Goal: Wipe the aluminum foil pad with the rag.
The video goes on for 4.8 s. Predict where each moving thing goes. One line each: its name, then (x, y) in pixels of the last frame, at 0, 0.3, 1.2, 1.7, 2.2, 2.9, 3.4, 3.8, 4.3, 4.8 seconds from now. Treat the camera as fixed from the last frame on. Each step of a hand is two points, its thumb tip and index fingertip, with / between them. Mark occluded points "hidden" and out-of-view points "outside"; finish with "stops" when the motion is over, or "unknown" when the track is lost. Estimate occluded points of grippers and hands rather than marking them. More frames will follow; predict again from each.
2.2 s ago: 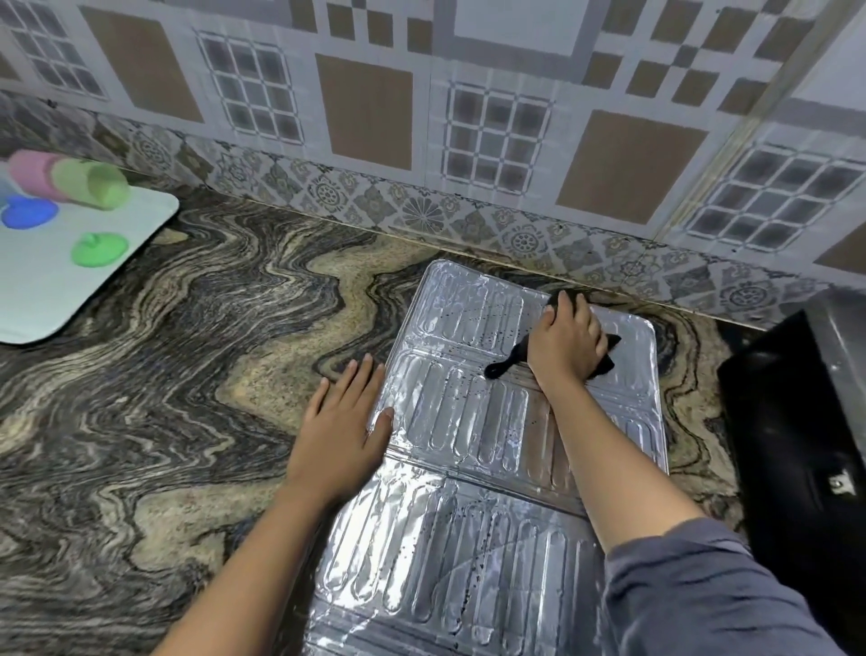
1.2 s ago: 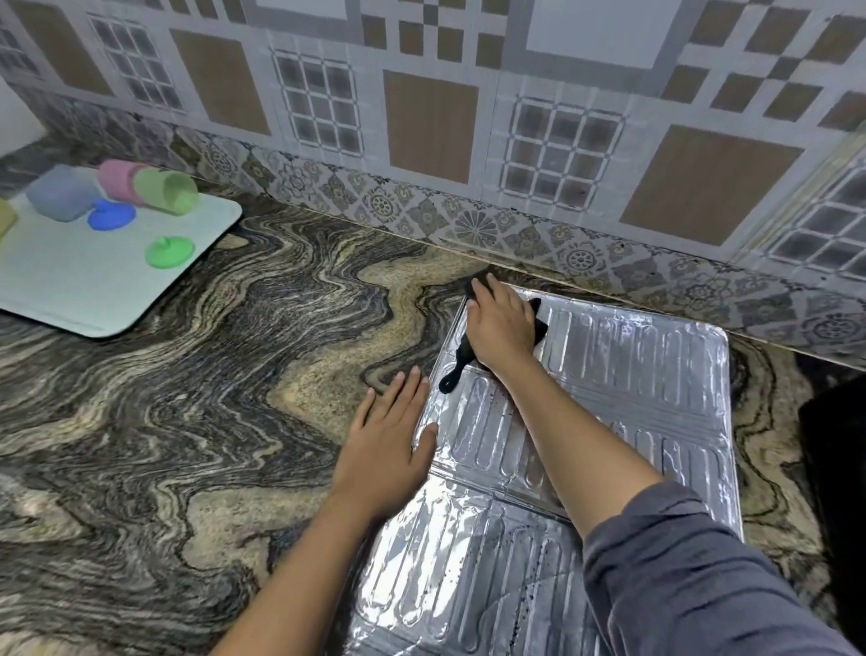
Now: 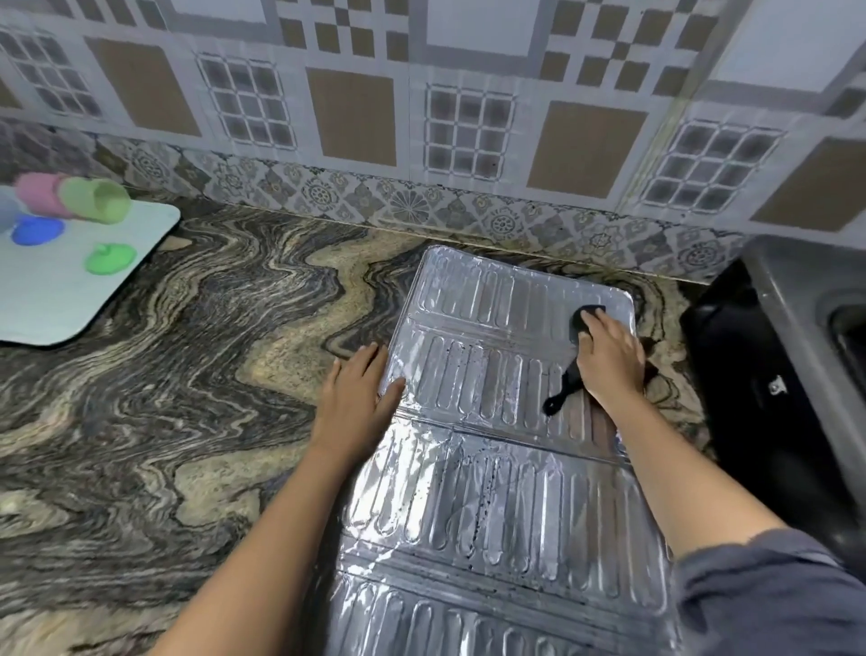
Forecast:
black rag: (589, 354) (586, 352) (435, 357) (567, 392) (582, 408) (470, 387) (415, 388) (455, 394) (583, 411) (629, 419)
left hand: (402, 376)/(384, 342) (407, 407)/(390, 360) (403, 420)/(382, 371) (406, 423)/(383, 374) (389, 445)/(372, 394) (382, 477)/(363, 419) stops
right hand: (588, 333)/(587, 311) (586, 331)/(588, 312) (415, 339)/(404, 315) (561, 385)/(558, 354) (569, 397)/(576, 365) (431, 379)/(452, 344) (408, 403)/(375, 381) (471, 411)/(424, 399) (577, 417)/(558, 385) (622, 419)/(616, 382)

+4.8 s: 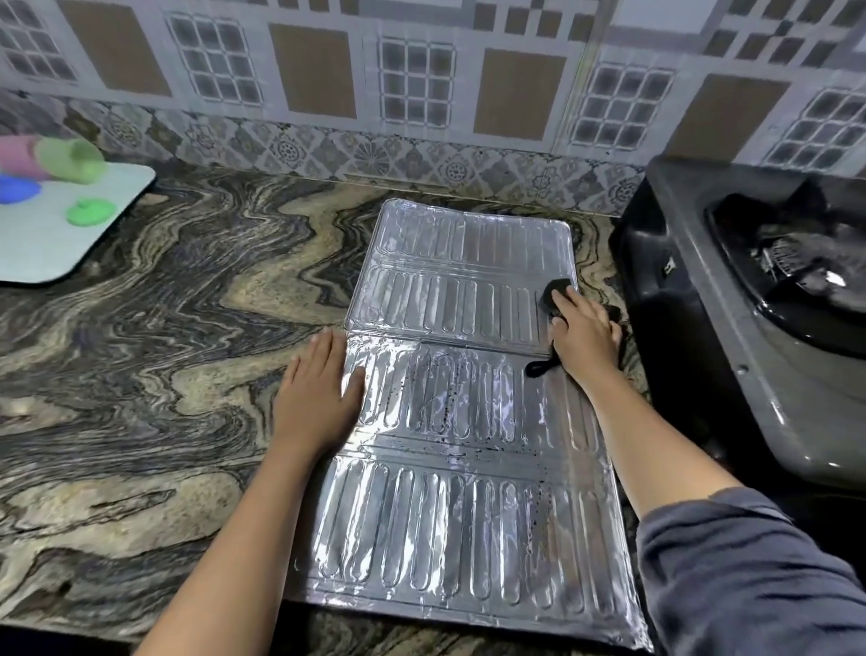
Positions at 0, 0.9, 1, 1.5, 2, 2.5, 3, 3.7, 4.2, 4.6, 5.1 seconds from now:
black rag: (566, 319) (566, 281) (559, 270) (526, 348) (551, 419) (549, 413) (541, 403) (468, 385) (463, 385) (400, 380) (361, 395)
left hand: (359, 366)/(338, 328) (360, 367)/(339, 331) (356, 369)/(336, 355) (343, 431)/(324, 381) (370, 504)/(326, 443) (379, 504)/(329, 447) (375, 527)/(332, 448) (371, 520)/(330, 447) (338, 538)/(293, 464) stops
right hand: (559, 318)/(554, 291) (584, 259)/(581, 236) (576, 254)/(572, 229) (544, 330)/(529, 299) (545, 411)/(541, 382) (537, 404)/(536, 367) (529, 383)/(539, 357) (453, 369)/(460, 343) (444, 369)/(454, 343) (373, 367)/(381, 338) (337, 388)/(327, 357)

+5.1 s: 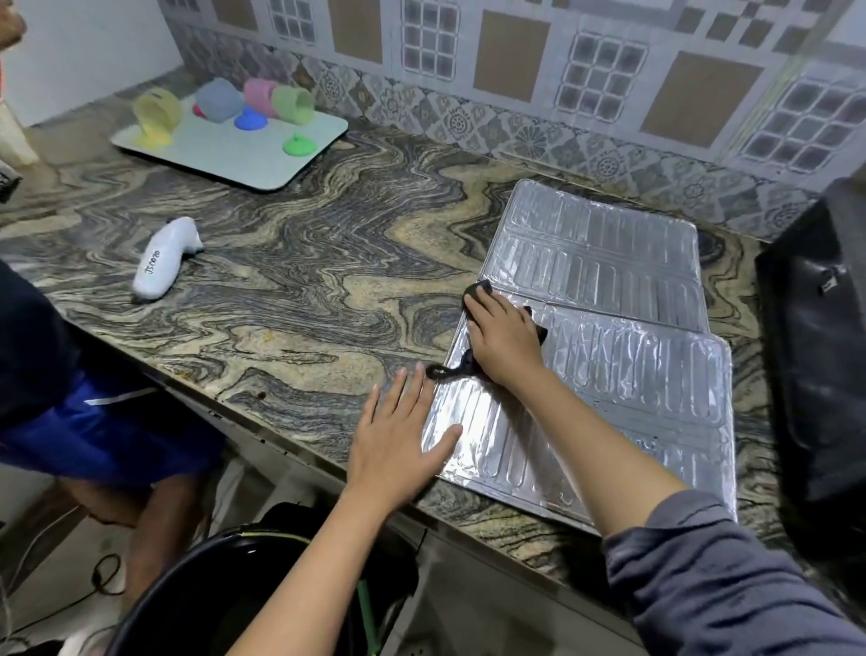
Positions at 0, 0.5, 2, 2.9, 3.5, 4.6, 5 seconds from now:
black rag: (487, 331) (545, 362) (536, 387) (567, 432) (607, 481) (475, 462) (475, 475)
left hand: (459, 422)/(429, 362) (460, 422)/(430, 363) (453, 443)/(440, 375) (454, 462)/(442, 384) (453, 464)/(443, 386) (413, 452)/(429, 404) (410, 449)/(428, 403)
right hand: (471, 319)/(466, 293) (542, 358)/(527, 331) (517, 375)/(516, 344) (559, 435)/(541, 398) (575, 468)/(604, 429) (452, 480)/(440, 435) (450, 494)/(431, 448)

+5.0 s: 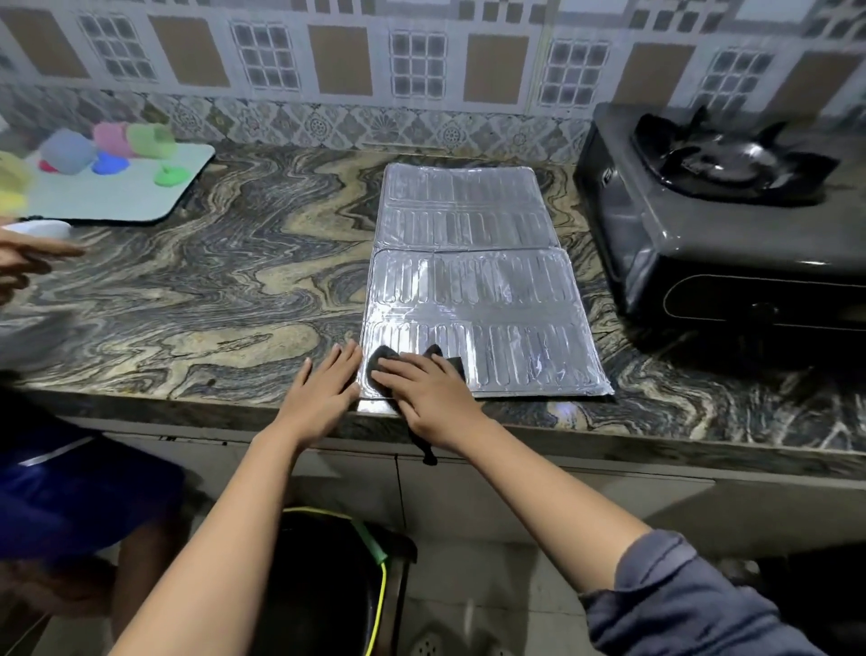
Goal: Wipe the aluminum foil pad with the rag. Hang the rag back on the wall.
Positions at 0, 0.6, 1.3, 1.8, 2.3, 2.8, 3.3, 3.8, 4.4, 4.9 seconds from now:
black rag: (411, 376) (511, 372) (554, 366) (477, 301) (473, 279) (461, 219) (477, 151) (490, 78) (514, 81) (522, 73)
left hand: (357, 382)/(360, 343) (357, 382)/(362, 343) (362, 383)/(364, 346) (457, 272)/(467, 259) (472, 196)/(481, 191) (500, 107)/(508, 98) (525, 85)/(518, 76) outside outside outside
right hand: (396, 395)/(372, 370) (503, 386)/(488, 362) (567, 354)/(559, 330) (489, 281)/(475, 249) (498, 234)/(489, 194) (528, 91)/(518, 86) outside outside outside outside

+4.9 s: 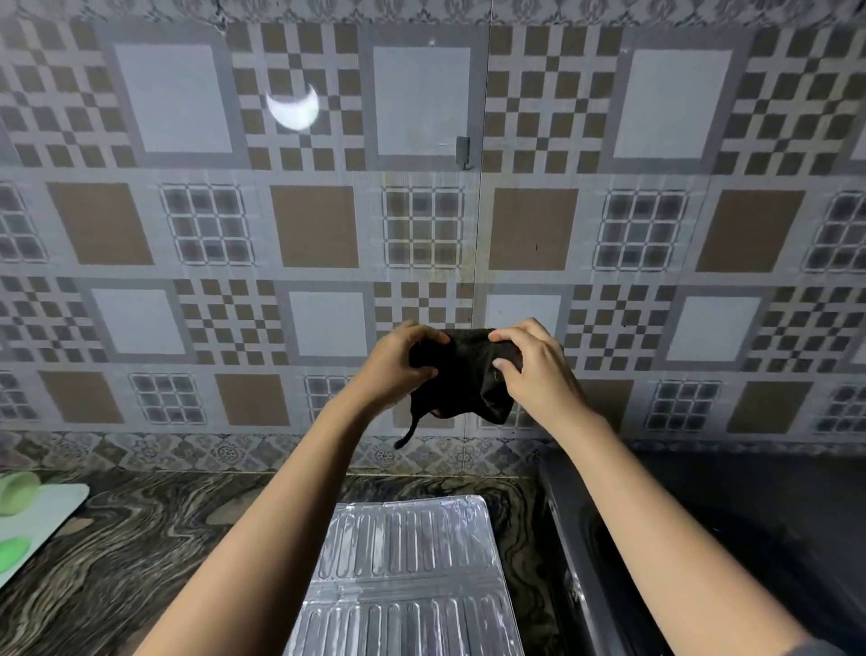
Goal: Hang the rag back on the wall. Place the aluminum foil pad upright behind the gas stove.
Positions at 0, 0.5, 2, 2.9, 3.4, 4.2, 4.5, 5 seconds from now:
black rag: (461, 376) (463, 186) (457, 209) (456, 223) stops
aluminum foil pad: (406, 584) (406, 584) (406, 584) (406, 584) outside outside outside outside
left hand: (433, 367)/(447, 337) (422, 181)/(436, 148) (430, 214)/(425, 188) (345, 370)/(334, 345) outside outside outside/(8, 646) (40, 602)/(57, 587)
right hand: (499, 357)/(491, 335) (499, 144)/(485, 131) (490, 220)/(484, 198) (383, 346)/(371, 322) outside outside/(185, 649) (120, 578)/(137, 563) (160, 549)/(165, 552)

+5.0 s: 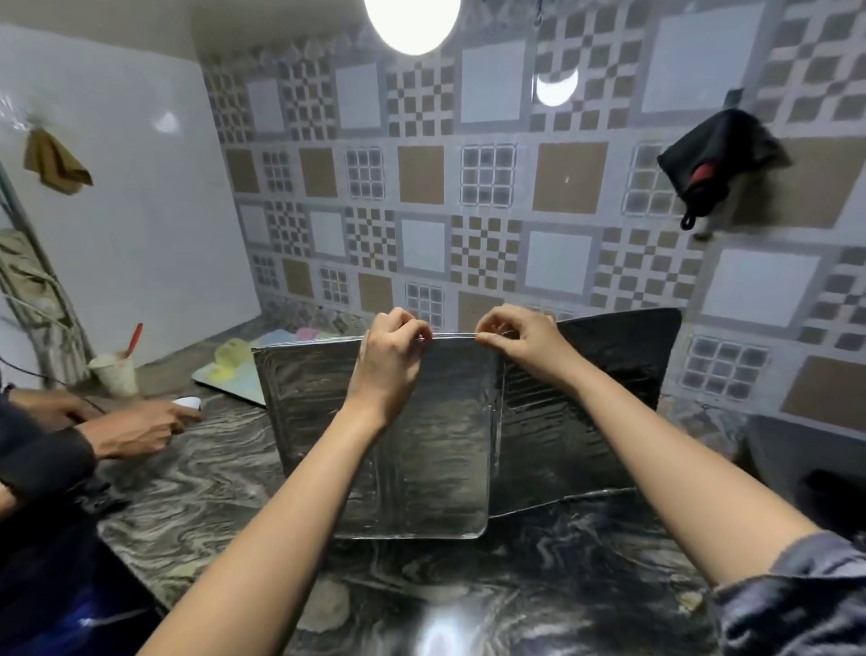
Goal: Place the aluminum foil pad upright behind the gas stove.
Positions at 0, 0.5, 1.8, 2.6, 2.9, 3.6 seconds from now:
aluminum foil pad: (474, 422) (480, 422) (470, 401) (588, 380) (602, 357) (571, 357)
left hand: (420, 339)/(426, 336) (418, 349)/(421, 342) (357, 345)/(320, 323) (505, 312)/(488, 285) (522, 301)/(506, 264) (466, 304)/(473, 271)
right hand: (472, 335)/(474, 337) (475, 315)/(472, 322) (536, 296)/(522, 293) (699, 295)/(688, 292) (722, 290)/(710, 287) (668, 275)/(655, 272)

